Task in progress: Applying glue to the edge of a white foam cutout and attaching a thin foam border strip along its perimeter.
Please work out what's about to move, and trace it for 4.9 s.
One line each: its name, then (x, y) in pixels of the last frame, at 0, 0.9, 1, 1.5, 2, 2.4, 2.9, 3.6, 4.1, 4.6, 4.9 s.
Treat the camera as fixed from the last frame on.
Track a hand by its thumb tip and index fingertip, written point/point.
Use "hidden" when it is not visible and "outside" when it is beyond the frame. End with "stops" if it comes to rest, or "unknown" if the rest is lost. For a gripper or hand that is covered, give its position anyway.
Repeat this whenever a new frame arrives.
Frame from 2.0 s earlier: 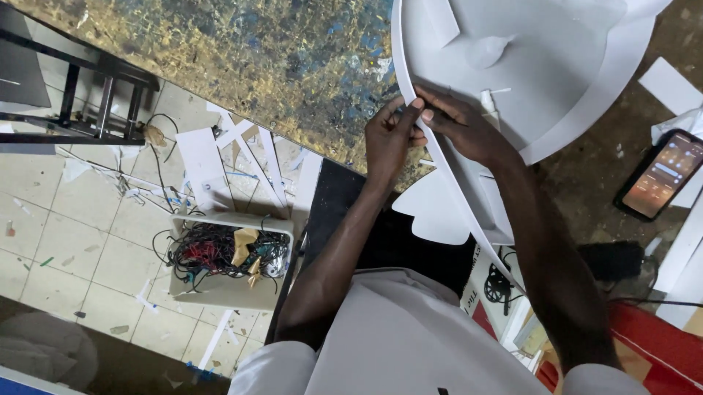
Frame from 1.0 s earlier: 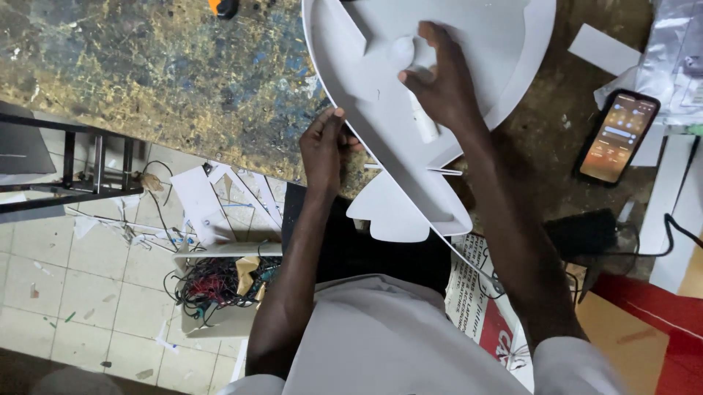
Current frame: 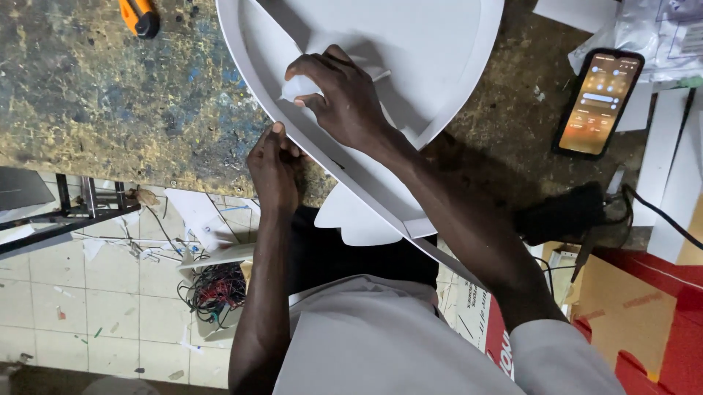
thin white foam border strip: (319, 157) (314, 155) (314, 156) (316, 157) (322, 169) (320, 168) (318, 164) (316, 163) (316, 165) (318, 169) (325, 171)
translucent glue squeeze bottle: (301, 88) (305, 94) (300, 87) (343, 74) (332, 37) stops
small white spray bottle with long nozzle: (381, 76) (381, 76) (381, 76) (381, 76) (381, 76) (367, 100) (356, 118) (355, 102) (331, 94) (386, 75) (414, 97)
left hand: (278, 125)/(288, 152) (276, 125)/(288, 150) (276, 125)/(289, 148) (278, 125)/(292, 143) (276, 127)/(290, 128) (275, 127)/(289, 127) (277, 129)/(288, 120) (277, 128)/(291, 141) (276, 130)/(290, 137) (276, 129)/(291, 138) (279, 126)/(293, 128)
right hand: (299, 99)/(293, 81) (302, 108)/(296, 87) (297, 101)/(292, 79) (336, 90)/(345, 65) (336, 57)/(342, 9) (355, 114)/(372, 103) (330, 95)/(340, 121) (338, 79)/(342, 106) (305, 79)/(313, 98) (344, 87)/(351, 79) (302, 155)/(288, 140)

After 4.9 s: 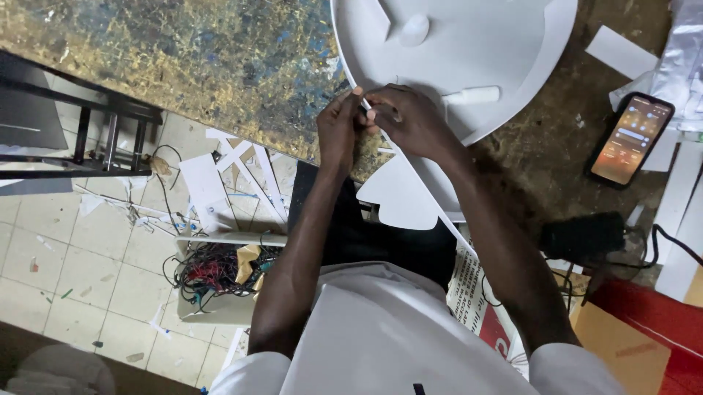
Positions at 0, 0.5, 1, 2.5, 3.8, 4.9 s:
flat rectangular white foam offcut: (622, 54) (622, 54) (622, 54) (622, 54) (667, 64) (577, 38)
left hand: (357, 91)/(365, 98) (357, 91)/(364, 95) (357, 88)/(367, 94) (367, 94)/(371, 120) (359, 90)/(365, 114) (361, 89)/(361, 117)
right hand: (376, 118)/(367, 102) (368, 113)/(363, 91) (369, 74)/(366, 64) (552, 112)/(566, 80) (584, 88)/(597, 72) (583, 79)/(576, 87)

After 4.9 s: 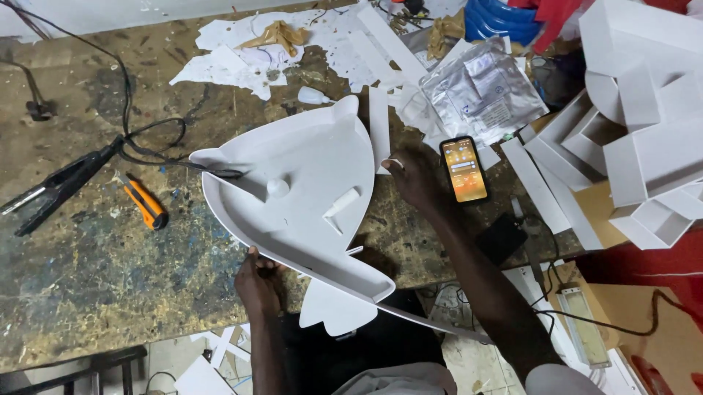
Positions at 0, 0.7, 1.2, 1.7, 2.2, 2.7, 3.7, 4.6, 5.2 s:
thin white foam border strip: (291, 267) (286, 264) (264, 259) (268, 262) (275, 263) (272, 263) (270, 262) (268, 261) (278, 263)
small square white foam piece: (390, 166) (290, 202) (215, 197) (215, 193) (246, 232) (269, 216) (209, 192) (211, 191) (242, 228)
left hand: (251, 249)/(262, 267) (251, 247)/(262, 258) (250, 251)/(256, 247) (245, 250)/(253, 247) (247, 250)/(257, 252) (243, 248)/(256, 255) (247, 252)/(254, 246) (244, 250)/(254, 252) (251, 252)/(256, 243)
right hand: (381, 163)/(386, 167) (293, 201)/(292, 186) (227, 204)/(220, 192) (222, 200)/(218, 191) (258, 231)/(246, 229) (271, 213)/(266, 201) (214, 197)/(205, 182) (220, 200)/(206, 181) (251, 232)/(231, 221)

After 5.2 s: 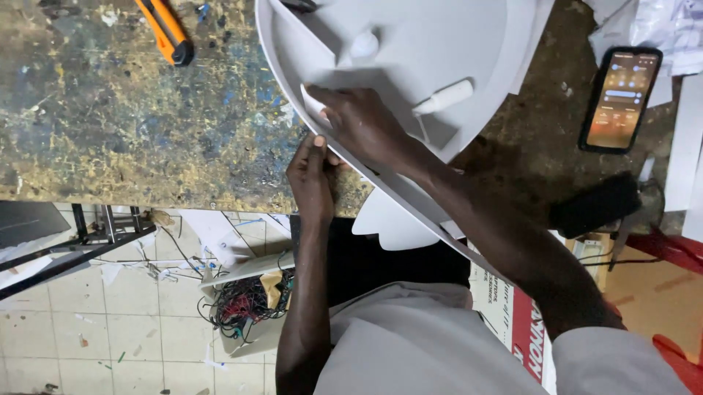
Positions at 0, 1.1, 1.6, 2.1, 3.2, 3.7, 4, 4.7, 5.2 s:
white foam cutout with raised walls: (395, 77) (395, 77) (395, 77) (396, 94) (407, 107) (401, 82) (400, 85) (413, 83) (421, 63)
thin white foam border strip: (351, 163) (375, 181) (348, 173) (380, 190) (369, 180) (377, 184) (381, 189) (384, 186) (370, 169)
translucent glue squeeze bottle: (364, 46) (364, 46) (364, 46) (364, 46) (372, 42) (357, 131) (360, 132) (363, 125) (388, 114)
small square white foam piece: (314, 104) (334, 121) (113, 87) stops
left hand: (320, 141)/(325, 128) (319, 142)/(331, 138) (318, 139)/(326, 139) (358, 167)/(343, 154) (346, 157)/(338, 141) (357, 162)/(345, 149) (356, 164)/(344, 149) (360, 163)/(356, 148) (351, 136)/(359, 137)
right hand: (326, 115)/(304, 91) (342, 133)/(335, 116) (306, 136)/(293, 114) (351, 149)/(341, 141) (364, 68)/(367, 32) (347, 150)/(340, 139) (350, 151)/(340, 139) (357, 146)/(344, 120) (385, 126)/(386, 105)

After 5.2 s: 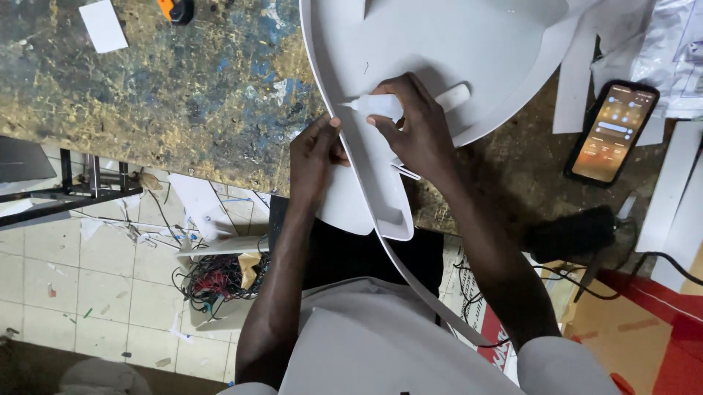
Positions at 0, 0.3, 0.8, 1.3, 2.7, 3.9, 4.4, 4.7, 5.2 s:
white foam cutout with raised walls: (417, 60) (411, 54) (409, 56) (412, 57) (390, 98) (390, 89) stops
thin white foam border strip: (351, 159) (355, 162) (360, 165) (362, 164) (366, 177) (370, 186) (377, 189) stops
translucent glue squeeze bottle: (377, 106) (374, 98) (373, 103) (374, 103) (379, 54) stops
left hand: (338, 123)/(346, 126) (345, 138)/(353, 134) (346, 137)/(357, 134) (346, 138)/(361, 148) (341, 146)/(343, 130) (347, 156)/(342, 133) (359, 163)/(348, 139) stops
right hand: (371, 118)/(375, 97) (364, 108)/(368, 91) (362, 111)/(365, 97) (364, 111)/(368, 98) (387, 75)/(404, 32) (338, 158)/(325, 120) (345, 149)/(333, 116) stops

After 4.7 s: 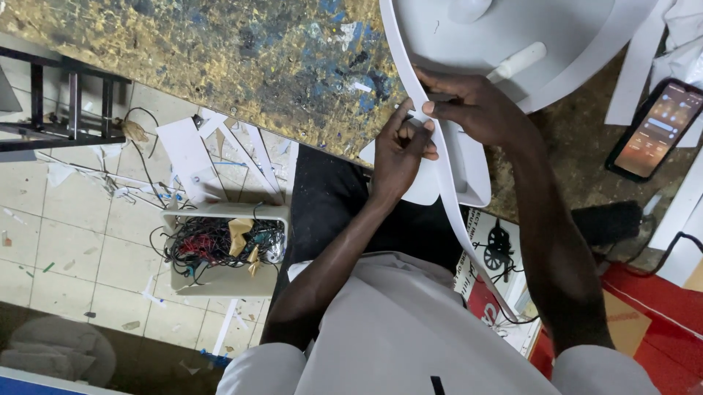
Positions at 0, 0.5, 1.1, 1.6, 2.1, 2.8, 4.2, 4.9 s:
white foam cutout with raised walls: (491, 49) (490, 49) (492, 49) (489, 50) (487, 50) (491, 46) (488, 21) (477, 23)
thin white foam border strip: (443, 157) (443, 158) (445, 157) (445, 158) (445, 157) (447, 156) (431, 113) (427, 111)
translucent glue squeeze bottle: (469, 8) (469, 8) (469, 8) (469, 8) (469, 8) (469, 8) (493, 62) (497, 66)
right hand: (424, 110)/(416, 70) (424, 112)/(413, 70) (424, 111)/(417, 74) (424, 111)/(416, 74) (424, 111)/(416, 73) (424, 112)/(416, 76) (477, 76)/(480, 55) (475, 79)/(481, 61)

